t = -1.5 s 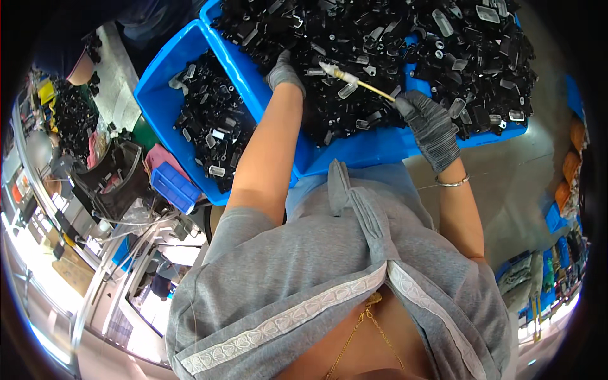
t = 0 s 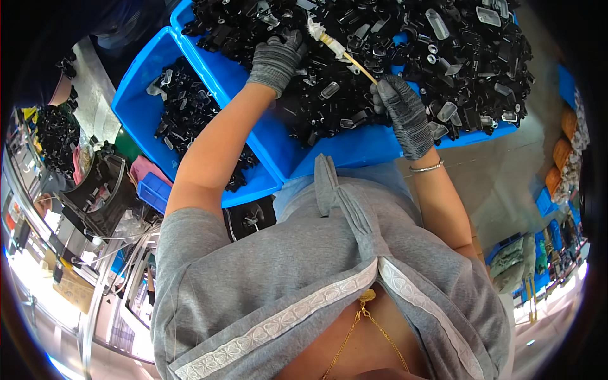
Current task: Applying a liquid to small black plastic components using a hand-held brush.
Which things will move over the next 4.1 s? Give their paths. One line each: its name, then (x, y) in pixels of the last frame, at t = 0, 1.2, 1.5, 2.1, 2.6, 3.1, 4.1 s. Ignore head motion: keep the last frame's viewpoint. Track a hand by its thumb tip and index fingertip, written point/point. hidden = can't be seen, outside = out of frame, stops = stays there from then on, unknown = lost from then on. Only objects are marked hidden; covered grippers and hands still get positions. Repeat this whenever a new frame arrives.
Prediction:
wooden swab brush with white tip: (345, 54) (164, 198) (165, 199) (168, 182) (173, 189) (176, 186) (175, 183)
handful of black plastic components: hidden (215, 235) (210, 242) (197, 235) (193, 226) (183, 221) (181, 221)
left hand: (286, 65)/(302, 43) (203, 230)/(202, 220) (199, 240)/(199, 235) (195, 237)/(192, 231) (194, 228)/(190, 221) (190, 223)/(184, 222) (187, 222)/(181, 223)
right hand: (380, 84)/(371, 89) (171, 192)/(171, 178) (163, 194)/(160, 192) (166, 183)/(167, 164) (172, 183)/(188, 182) (176, 180)/(194, 180) (176, 176)/(193, 176)

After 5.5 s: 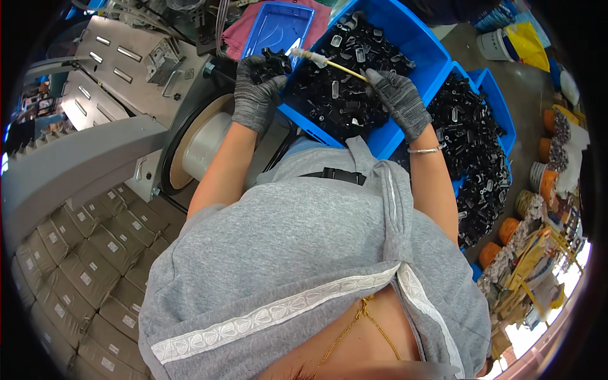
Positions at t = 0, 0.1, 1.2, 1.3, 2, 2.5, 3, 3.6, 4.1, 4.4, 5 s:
wooden swab brush with white tip: (332, 64) (334, 68) (405, 113) (426, 126) (425, 168) (473, 187) (455, 197) (456, 182) (444, 173) (437, 165) (470, 176)
handful of black plastic components: (273, 65) (278, 63) (372, 98) (370, 92) (410, 164) hidden hidden hidden hidden hidden hidden
black plastic component with clear window: hidden hidden hidden hidden hidden hidden hidden (443, 137) (438, 149) (429, 152) hidden
left hand: (284, 79)/(264, 61) (290, 79)/(271, 60) (375, 115)/(373, 89) (375, 111)/(374, 81) (410, 165)/(441, 161) (390, 125)/(415, 114) (392, 125)/(396, 121) (444, 133)/(446, 133) (439, 143)/(439, 141) (429, 149)/(429, 146) (400, 114)/(408, 98)
right hand: (366, 73)/(367, 94) (369, 76)/(369, 93) (426, 135)/(426, 147) (443, 151)/(442, 157) (437, 179)/(440, 181) (481, 209)/(477, 208) (463, 217)/(457, 216) (462, 205)/(457, 203) (451, 194)/(446, 193) (445, 180)/(441, 185) (467, 197)/(466, 193)

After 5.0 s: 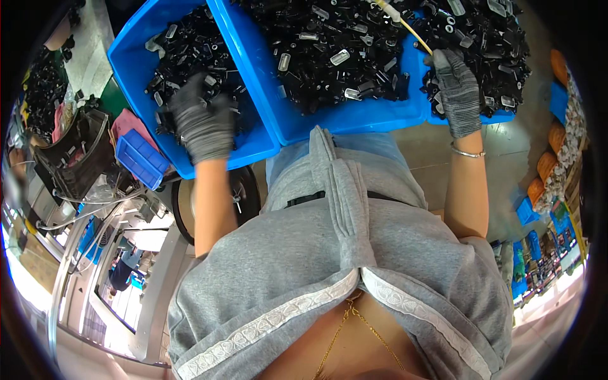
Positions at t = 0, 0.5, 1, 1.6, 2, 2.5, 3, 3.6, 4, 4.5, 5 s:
wooden swab brush with white tip: (402, 21) (374, 53) (393, 34) (385, 58) (358, 62) (320, 113) (382, 47) (381, 44) (360, 54) (347, 64) (344, 82)
black plastic component: hidden hidden hidden hidden (297, 51) (302, 101) hidden hidden hidden hidden hidden
left hand: (221, 99)/(204, 82) (290, 61)/(277, 42) (311, 57)/(300, 33) (312, 50)/(302, 26) (314, 66)/(299, 45) (318, 122)/(308, 103) (214, 108)/(199, 95) (315, 34)/(311, 41) (308, 46)/(307, 48) (290, 63)/(305, 63) (291, 86)/(304, 74)
right hand: (429, 58)/(424, 50) (412, 79)/(412, 72) (427, 70)/(428, 61) (418, 87)/(416, 77) (403, 92)/(404, 80) (356, 117)/(353, 104) (423, 74)/(418, 66) (412, 77)/(410, 79) (400, 76)/(401, 78) (395, 82)/(397, 79) (402, 96)/(402, 87)

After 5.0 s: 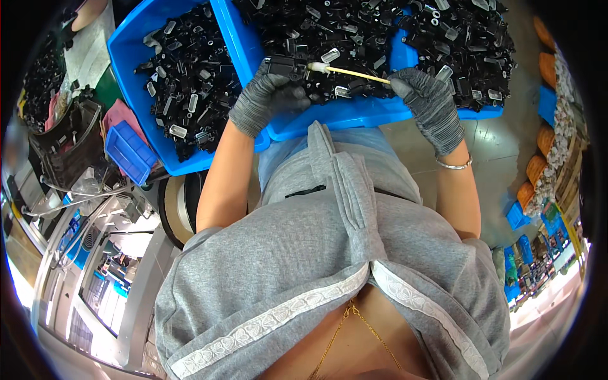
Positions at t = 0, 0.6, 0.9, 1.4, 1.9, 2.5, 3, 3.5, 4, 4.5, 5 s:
wooden swab brush with white tip: (338, 70) (320, 78) (358, 53) (296, 89) (242, 116) (182, 146) (129, 165) (132, 156) (135, 147) stops
handful of black plastic components: (286, 69) (281, 83) (245, 71) (243, 81) (222, 112) (178, 139) hidden hidden hidden hidden hidden
left hand: (288, 72)/(300, 64) (290, 93)/(296, 84) (239, 78)/(253, 71) (224, 85)/(234, 88) (208, 107)/(217, 114) (161, 131)/(168, 136) (201, 132)/(193, 115) (277, 132)/(266, 107) (341, 82)/(336, 60) (317, 103)/(308, 74) (158, 185)/(165, 171)
right hand: (393, 83)/(394, 77) (372, 85)/(366, 83) (406, 80)/(403, 84) (350, 105)/(354, 94) (276, 124)/(289, 119) (202, 153)/(213, 143) (144, 161)/(149, 152) (133, 156)/(128, 146) (141, 137)/(152, 127) stops

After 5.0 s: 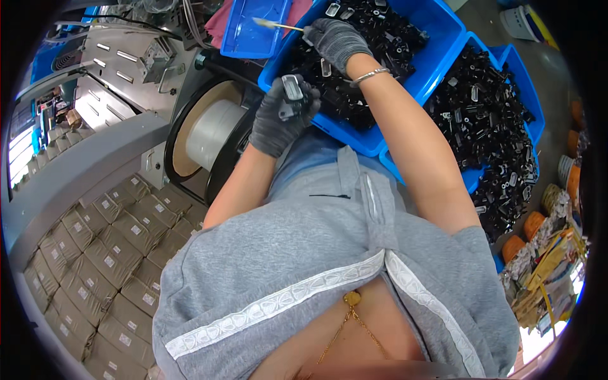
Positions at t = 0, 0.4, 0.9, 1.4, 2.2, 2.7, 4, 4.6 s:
wooden swab brush with white tip: (283, 27) (295, 35) (335, 96) (389, 114) (452, 139) (475, 170) (472, 164) (467, 179)
handful of black plastic components: (294, 97) (274, 79) (319, 78) (358, 83) (370, 77) hidden hidden hidden
left hand: (280, 80)/(300, 79) (258, 66)/(277, 65) (307, 61)/(319, 66) (354, 62)/(365, 67) (377, 70)/(373, 67) (395, 156)/(405, 139) (397, 119)/(393, 100) (393, 145)/(394, 140)
right hand: (304, 32)/(314, 32) (335, 52)/(340, 45) (361, 116)/(368, 113) (404, 139)/(406, 139) (462, 175)/(460, 168) (474, 203)/(469, 200) (480, 196)/(481, 191) (468, 210)/(465, 207)

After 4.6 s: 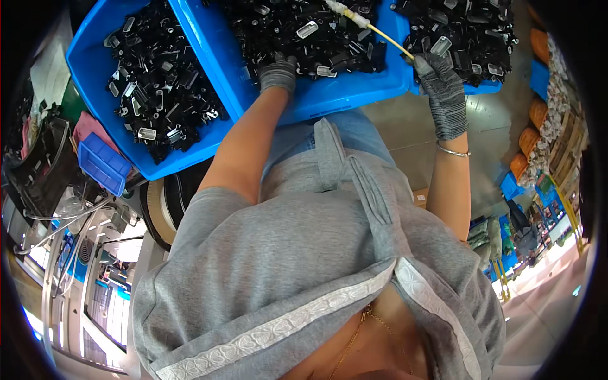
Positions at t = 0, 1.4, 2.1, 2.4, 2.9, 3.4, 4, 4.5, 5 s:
wooden swab brush with white tip: (371, 27) (286, 87) (357, 24) (361, 31) (346, 32) (344, 47) (326, 67) (291, 95) (360, 18)
handful of black plastic components: hidden hidden hidden hidden hidden (250, 88) (277, 80) (249, 105) hidden
left hand: (288, 71)/(288, 63) (239, 72)/(245, 67) (254, 80)/(253, 64) (292, 73)/(292, 55) (281, 75)/(284, 65) (245, 58)/(259, 57) (275, 49)/(286, 57) (234, 123)/(244, 79) (300, 62)/(288, 48)
right hand: (414, 62)/(411, 60) (341, 90)/(342, 74) (408, 51)/(406, 48) (406, 61)/(404, 57) (393, 58)/(392, 55) (402, 59)/(401, 56) (381, 57)/(377, 48) (351, 73)/(349, 64) (405, 43)/(407, 44)

